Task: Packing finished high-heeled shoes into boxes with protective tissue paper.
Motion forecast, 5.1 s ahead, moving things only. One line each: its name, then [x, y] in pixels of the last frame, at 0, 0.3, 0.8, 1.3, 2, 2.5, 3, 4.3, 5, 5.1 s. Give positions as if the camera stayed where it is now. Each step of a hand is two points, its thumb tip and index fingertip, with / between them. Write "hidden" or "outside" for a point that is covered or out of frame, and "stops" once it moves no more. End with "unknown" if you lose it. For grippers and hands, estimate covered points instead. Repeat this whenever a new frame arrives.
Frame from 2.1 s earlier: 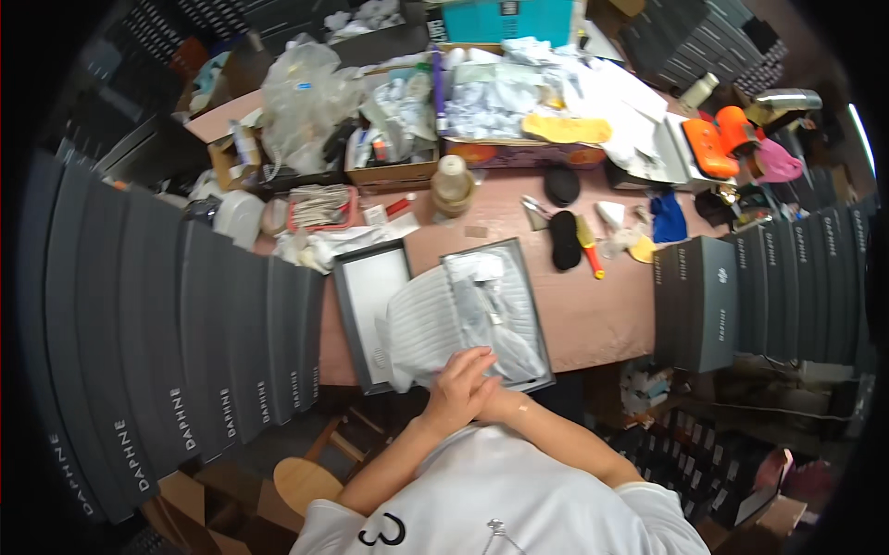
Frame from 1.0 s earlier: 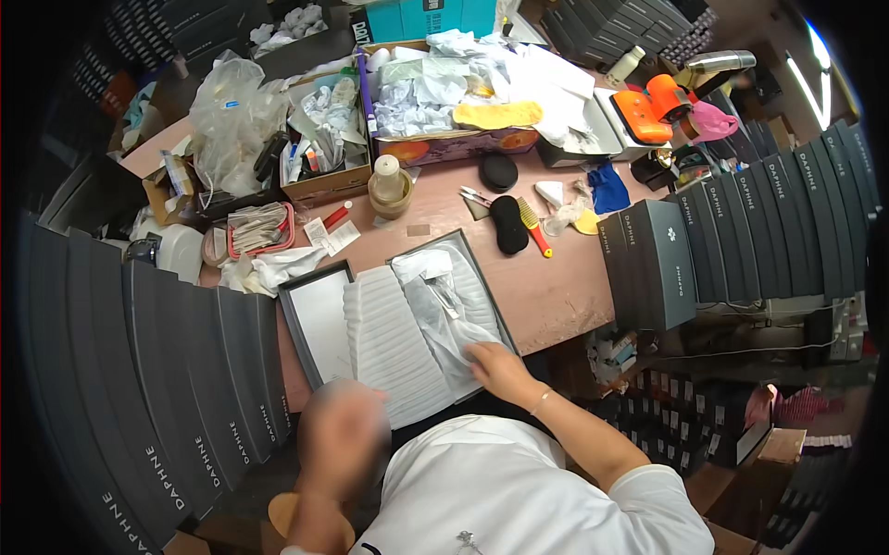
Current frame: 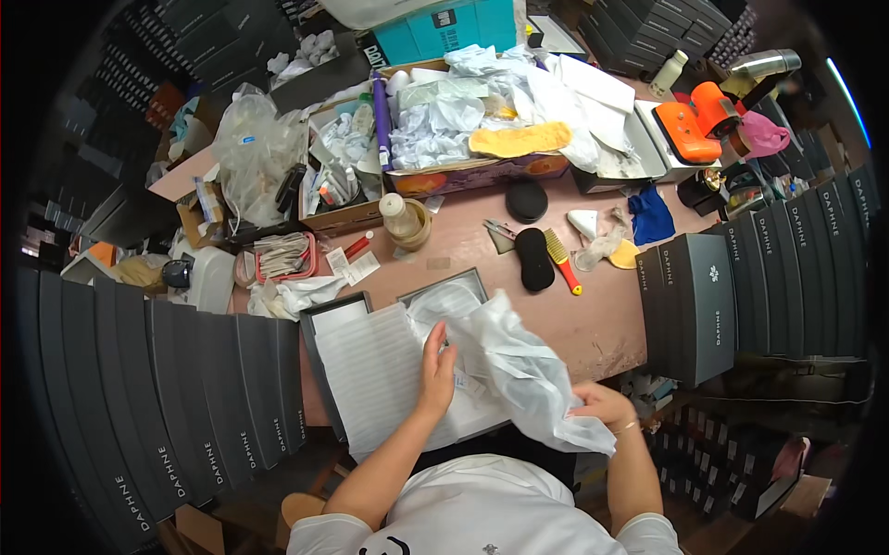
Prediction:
gray shoebox base: [456, 354] [456, 354] [456, 354] [482, 357] [473, 346] [437, 344] stops
ribbed white foam sheet: [386, 375] [392, 370] [393, 369] [426, 362] [465, 360] [463, 331] [501, 338] stops
white tissue shoe bag: [531, 375] [603, 323] [595, 342] stops
white tissue shoe bag: hidden hidden [467, 329] [508, 354] [475, 351] [449, 346] [472, 333] [392, 359] [304, 327] [305, 318]
black pointed high-heeled shoe: hidden hidden hidden hidden hidden hidden [472, 333] [398, 371] [453, 355] [443, 413]
black pointed high-heeled shoe: [531, 375] [603, 323] [595, 343] stops
left hand: [457, 350]/[443, 325] [482, 368]/[466, 333] [462, 400]/[457, 367] [463, 388]/[440, 359] [432, 371]/[424, 338] [433, 375]/[429, 347] [437, 363]/[454, 345] [339, 338]/[370, 326] [338, 357]/[345, 340] [382, 372]/[406, 370]
right hand: [565, 412]/[554, 406] [580, 348]/[587, 333] [526, 348]/[523, 340] [571, 362]/[565, 353] [510, 370]/[517, 331] [453, 333]/[459, 291] [483, 317]/[487, 280] [446, 413]/[437, 377] [492, 385]/[491, 328] [483, 419]/[466, 371]

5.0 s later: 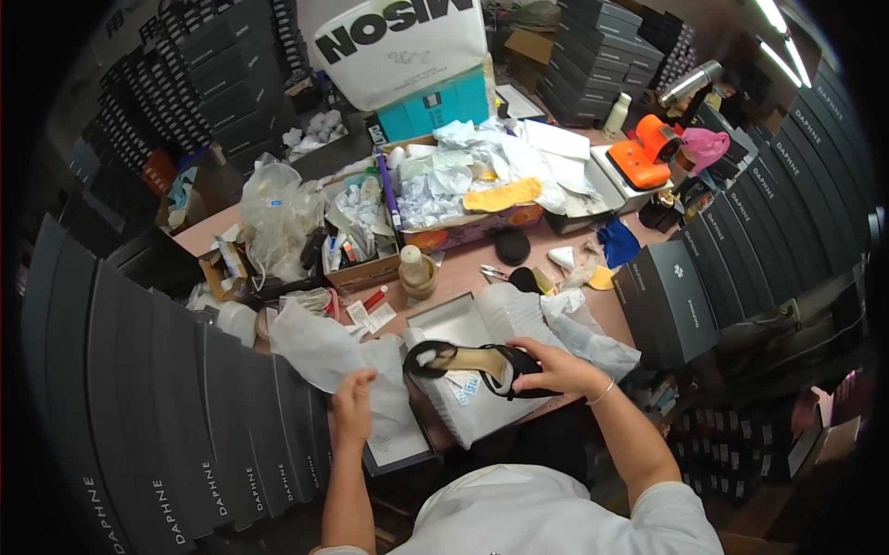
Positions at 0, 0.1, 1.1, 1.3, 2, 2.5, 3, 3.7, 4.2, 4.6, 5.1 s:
black pointed high-heeled shoe: [479, 368] [477, 416] [447, 423] [443, 425] [442, 418] [421, 422] [423, 439] [421, 458] [428, 463] [436, 459] [429, 435]
white tissue wad: hidden hidden hidden [432, 406] [476, 378] [453, 323] stops
white oval shoe insert: hidden hidden hidden hidden [440, 412] [448, 404] [487, 377] [487, 377] [487, 377] [487, 377] [450, 407]
left hand: [382, 377]/[384, 367] [422, 385]/[440, 387] [408, 413]/[448, 416] [413, 418]/[429, 416] [407, 411]/[445, 412] [392, 418]/[433, 414] [388, 433]/[413, 417] [370, 410]/[385, 406] [376, 413]/[390, 408] [396, 420]/[430, 412] [391, 431]/[437, 422]
right hand: [515, 386]/[507, 343] [513, 412]/[491, 380] [453, 420]/[440, 395] [433, 425]/[431, 394] [470, 399]/[471, 376] [471, 413]/[468, 403] [389, 429]/[389, 424] [411, 481]/[409, 460] [391, 466]/[412, 459] [479, 427]/[475, 425] [478, 417]/[463, 409]

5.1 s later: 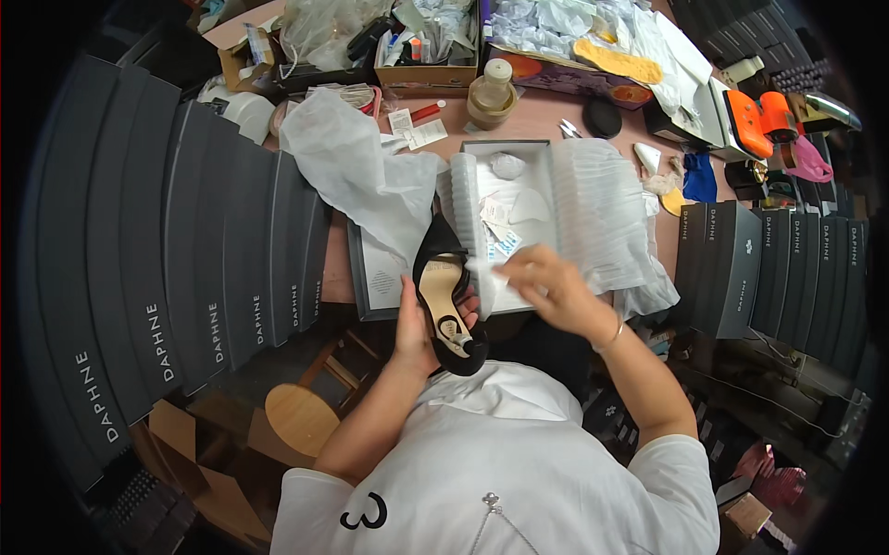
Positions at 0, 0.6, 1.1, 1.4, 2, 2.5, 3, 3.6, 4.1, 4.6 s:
black pointed high-heeled shoe: [444, 294] [466, 260] [454, 254] [444, 265] [439, 316] [440, 297] [422, 291] [431, 288] [439, 282] [481, 283]
white tissue wad: [507, 166] [507, 166] [507, 166] [507, 166] [507, 166] [507, 166] [507, 166] [507, 166] [502, 177] [476, 266]
white oval shoe insert: [486, 269] [469, 277] [450, 258] [444, 250] [442, 309] [440, 278] [437, 269] [435, 258] [435, 259] hidden
white oval shoe insert: [529, 207] [521, 209] [546, 231] [520, 226] [520, 226] [505, 223] [514, 230] hidden hidden hidden
left hand: [400, 277]/[458, 280] [458, 278]/[469, 284] [451, 267]/[462, 273] [437, 258]/[453, 262] [435, 294]/[460, 303] [441, 299]/[453, 294] [426, 259]/[454, 268] [427, 273]/[454, 281] [422, 269]/[452, 276] [464, 272]/[466, 259]
right hand: [513, 292]/[500, 277] [531, 208]/[524, 204] [540, 235]/[541, 214] [485, 250]/[495, 242] [451, 314]/[453, 276] [502, 246]/[500, 233] [524, 251]/[523, 243] [519, 246]/[521, 204] [492, 197]/[508, 172] [477, 262]/[487, 248]

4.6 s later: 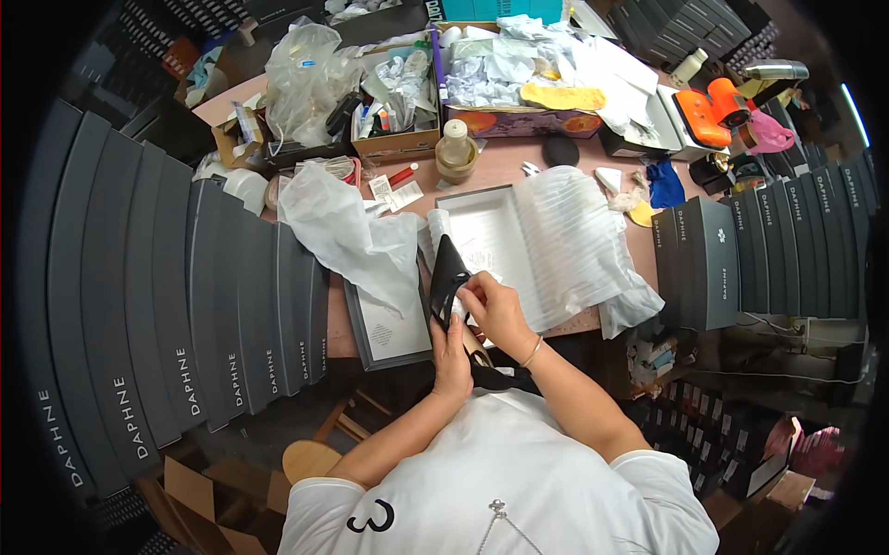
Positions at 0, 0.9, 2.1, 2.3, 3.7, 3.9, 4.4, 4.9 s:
white tissue shoe bag: [629, 289] [622, 284] [427, 308] [438, 337] [493, 233] stops
black pointed high-heeled shoe: [461, 316] [414, 281] stops
black pointed high-heeled shoe: hidden [618, 286] [440, 287] [441, 330] [445, 325] [445, 325] [428, 312] [456, 321]
white tissue wad: hidden hidden hidden hidden [438, 294] [434, 294] [489, 273] [503, 256]
white oval shoe insert: hidden hidden hidden hidden hidden hidden [417, 291] [440, 296]
left hand: [450, 312]/[451, 301] [537, 295]/[538, 265] [371, 300]/[411, 293] [357, 287]/[393, 289] [413, 292]/[464, 296] [404, 295]/[458, 300] [391, 289]/[433, 288] [422, 296]/[461, 294]
right hand: [459, 302]/[467, 288] [608, 312]/[618, 285] [470, 350]/[464, 322] [506, 340]/[504, 305] [455, 308]/[452, 287] [453, 315]/[445, 293] [487, 293]/[495, 283] [460, 301]/[459, 294]

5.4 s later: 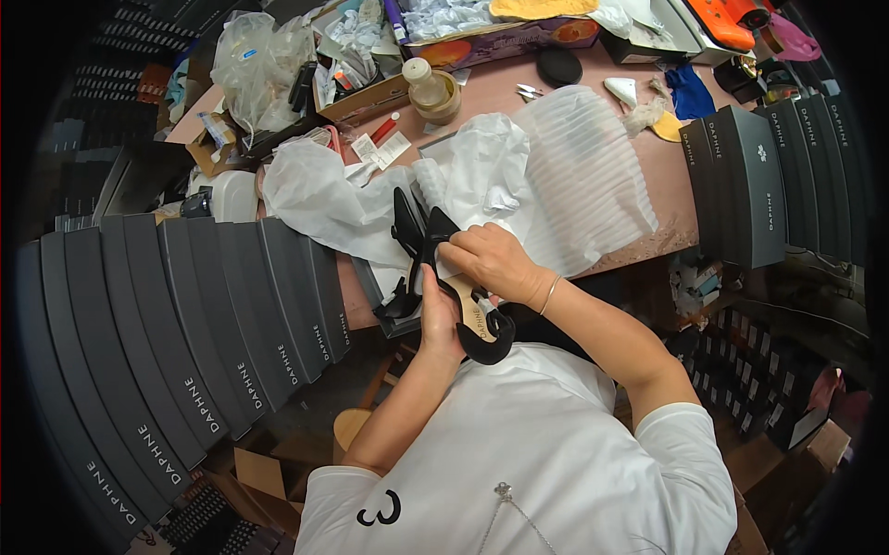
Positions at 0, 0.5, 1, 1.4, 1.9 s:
black pointed high-heeled shoe: [465, 287] [464, 271] [451, 280] [425, 276] [444, 336]
white oval shoe insert: [443, 248] [444, 241] [464, 218] [481, 200] [505, 210]
left hand: [424, 265]/[470, 262] [421, 249]/[462, 243] [405, 258]/[447, 251] [381, 259]/[426, 247] [365, 260]/[394, 245]
right hand: [464, 268]/[448, 253] [467, 239]/[466, 231] [450, 264]/[450, 257] [456, 255]/[452, 230] [390, 334]/[415, 302]

